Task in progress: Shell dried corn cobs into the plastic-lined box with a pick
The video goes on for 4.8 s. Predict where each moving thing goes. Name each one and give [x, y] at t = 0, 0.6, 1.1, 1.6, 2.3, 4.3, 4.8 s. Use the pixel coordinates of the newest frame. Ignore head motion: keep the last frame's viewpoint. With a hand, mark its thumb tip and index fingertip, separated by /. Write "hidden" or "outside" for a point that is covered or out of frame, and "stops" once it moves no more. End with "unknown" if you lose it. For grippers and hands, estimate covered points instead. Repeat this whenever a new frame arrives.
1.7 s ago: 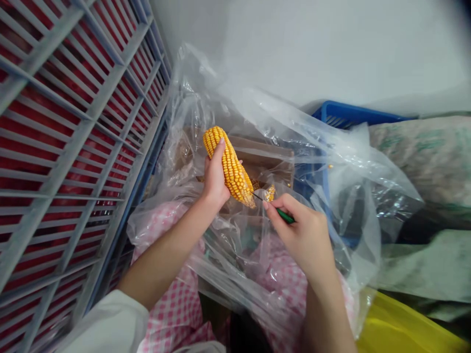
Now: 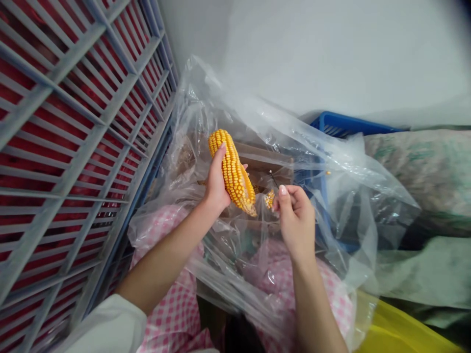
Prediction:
dried yellow corn cob: [233, 172] [250, 180] [259, 193] [276, 211] hidden [290, 201] [282, 202]
green-handled metal pick: [283, 199] [285, 201] [322, 184] hidden hidden hidden hidden
left hand: [224, 146]/[232, 149] [245, 148]/[259, 159] [261, 159]/[272, 165] [281, 184]/[287, 182] unknown
right hand: [282, 189]/[279, 197] [280, 196]/[272, 203] [319, 187]/[304, 190] unknown

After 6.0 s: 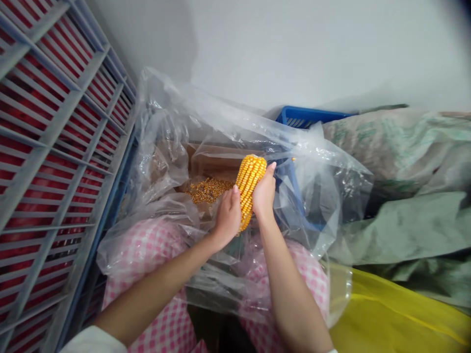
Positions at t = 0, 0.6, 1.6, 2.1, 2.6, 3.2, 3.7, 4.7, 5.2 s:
dried yellow corn cob: [248, 190] [240, 188] [236, 187] [236, 188] [235, 189] [236, 184] [230, 179] [239, 173] [214, 181]
left hand: [235, 188]/[244, 196] [225, 177]/[243, 180] [228, 172]/[247, 184] unknown
right hand: [275, 162]/[253, 181] [279, 159]/[249, 165] [244, 191]/[248, 176] [246, 185]/[249, 176] [248, 180]/[251, 179] [246, 176]/[252, 179] [266, 172]/[268, 174] [252, 176]/[236, 186] [230, 182]/[223, 196]

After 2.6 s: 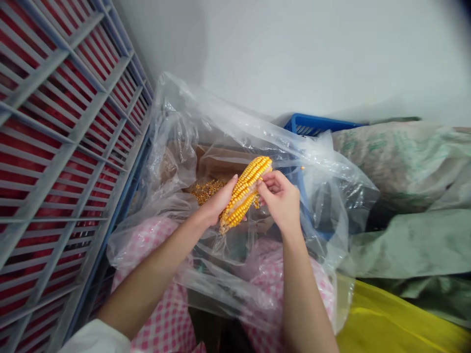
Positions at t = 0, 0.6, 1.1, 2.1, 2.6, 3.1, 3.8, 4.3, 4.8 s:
dried yellow corn cob: [245, 192] [246, 187] [240, 182] [250, 177] [225, 183] [229, 186] [239, 186] [249, 167] [241, 177]
left hand: [239, 176]/[253, 196] [237, 173]/[247, 190] [229, 167]/[242, 180] [228, 167]/[240, 174] [228, 167]/[226, 168] unknown
right hand: [259, 184]/[261, 184] [257, 180]/[262, 184] [277, 177]/[278, 179] [263, 180]/[246, 189] [241, 185]/[232, 198] [255, 177]/[234, 189] [267, 171]/[241, 188] [281, 174]/[270, 158] [251, 196]/[246, 166]

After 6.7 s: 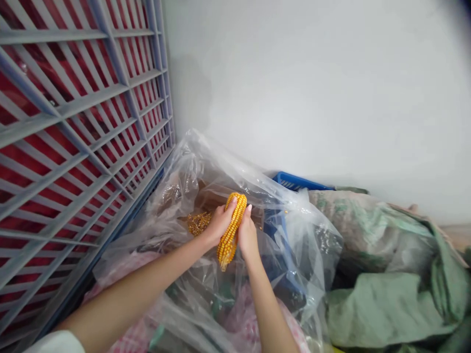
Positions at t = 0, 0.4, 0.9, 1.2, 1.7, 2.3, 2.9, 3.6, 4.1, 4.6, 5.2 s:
dried yellow corn cob: [232, 230] [234, 229] [233, 233] [235, 226] [247, 231] [253, 233] [247, 228] [252, 226] [249, 230] [244, 220] [244, 222]
left hand: [238, 199]/[243, 209] [241, 208]/[240, 214] [238, 206]/[243, 214] [239, 195]/[245, 210] [248, 212]/[251, 228] [242, 217]/[246, 236] [240, 215]/[245, 233] [243, 214]/[246, 227] [240, 219]/[244, 233] [235, 202]/[245, 215] [234, 204]/[245, 215]
right hand: [249, 207]/[233, 211] [256, 206]/[236, 216] [255, 208]/[238, 222] [276, 203]/[252, 213] [275, 201]/[257, 210] [283, 204]/[262, 211] [277, 205]/[258, 210] unknown

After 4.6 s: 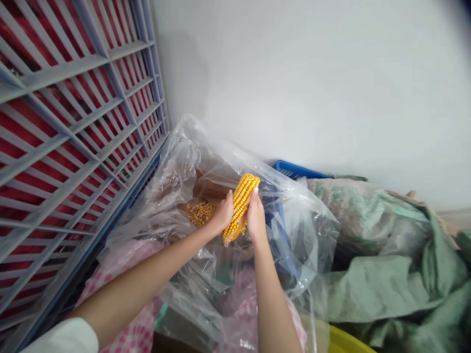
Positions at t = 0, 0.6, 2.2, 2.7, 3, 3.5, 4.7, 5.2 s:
dried yellow corn cob: [241, 208] [241, 210] [235, 196] [237, 198] [233, 195] [241, 205] [239, 208] [237, 211]
left hand: [232, 190]/[242, 204] [231, 192]/[243, 203] [225, 183]/[239, 191] [225, 184]/[239, 189] [222, 182]/[238, 185] [232, 186]/[244, 195] [230, 192]/[241, 201] [230, 194]/[240, 203]
right hand: [254, 189]/[243, 197] [252, 189]/[241, 195] [251, 196]/[234, 201] [251, 195]/[236, 203] [239, 197]/[233, 198] [250, 190]/[241, 193] [248, 193]/[241, 205] [248, 195]/[240, 207]

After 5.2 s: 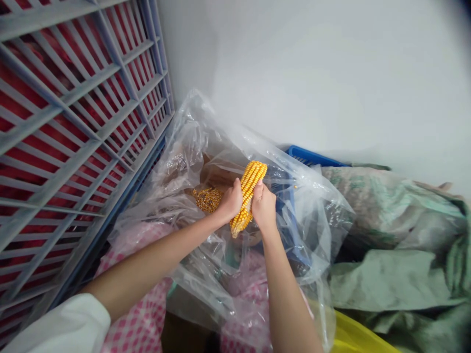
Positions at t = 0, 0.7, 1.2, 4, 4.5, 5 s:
dried yellow corn cob: [247, 197] [261, 176] [243, 194] [241, 183] [241, 183] [238, 177]
left hand: [240, 179]/[250, 189] [247, 166]/[248, 180] [253, 165]/[265, 180] [241, 166]/[243, 180] [241, 167]/[242, 181] [229, 153]/[243, 167]
right hand: [260, 181]/[250, 193] [249, 188]/[260, 173] [255, 196]/[244, 182] [249, 188]/[236, 193] [250, 187]/[235, 194] [260, 182]/[238, 185]

